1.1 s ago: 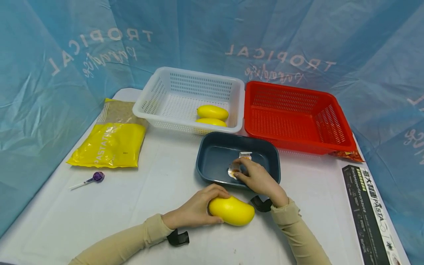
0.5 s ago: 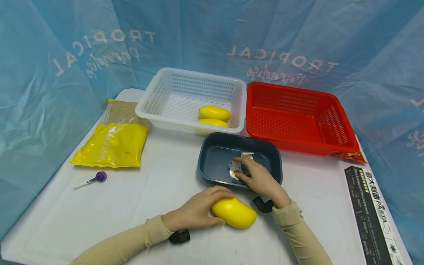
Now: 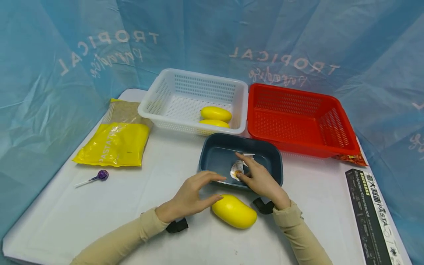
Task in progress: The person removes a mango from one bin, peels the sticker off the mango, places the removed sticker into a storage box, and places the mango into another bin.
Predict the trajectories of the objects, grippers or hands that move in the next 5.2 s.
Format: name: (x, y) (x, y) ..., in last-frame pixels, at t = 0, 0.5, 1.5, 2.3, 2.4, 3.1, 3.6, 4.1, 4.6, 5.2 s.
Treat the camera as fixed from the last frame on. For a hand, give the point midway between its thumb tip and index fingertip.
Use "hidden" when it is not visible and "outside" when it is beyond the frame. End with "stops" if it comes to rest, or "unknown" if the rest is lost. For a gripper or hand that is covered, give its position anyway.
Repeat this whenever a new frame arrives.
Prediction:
yellow mango: (234, 211) (234, 211) (237, 214) (227, 216) (227, 215) (229, 212) (230, 206) (233, 184) (240, 148) (237, 114)
left hand: (220, 187) (192, 149) (153, 115) (149, 106) stops
right hand: (231, 164) (232, 169) (223, 210) (215, 216) (215, 216) (218, 213) (221, 207) (225, 184) (232, 148) (231, 113)

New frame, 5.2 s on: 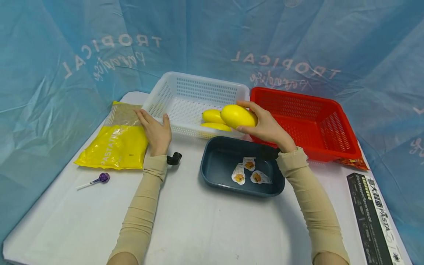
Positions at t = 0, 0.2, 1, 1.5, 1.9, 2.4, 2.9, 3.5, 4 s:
yellow mango: (239, 117) (238, 112) (231, 97) (224, 94) (223, 95) (221, 98) (219, 101) (218, 103) (218, 104)
right hand: (233, 116) (232, 110) (225, 95) (218, 91) (216, 93) (215, 97) (213, 100) stops

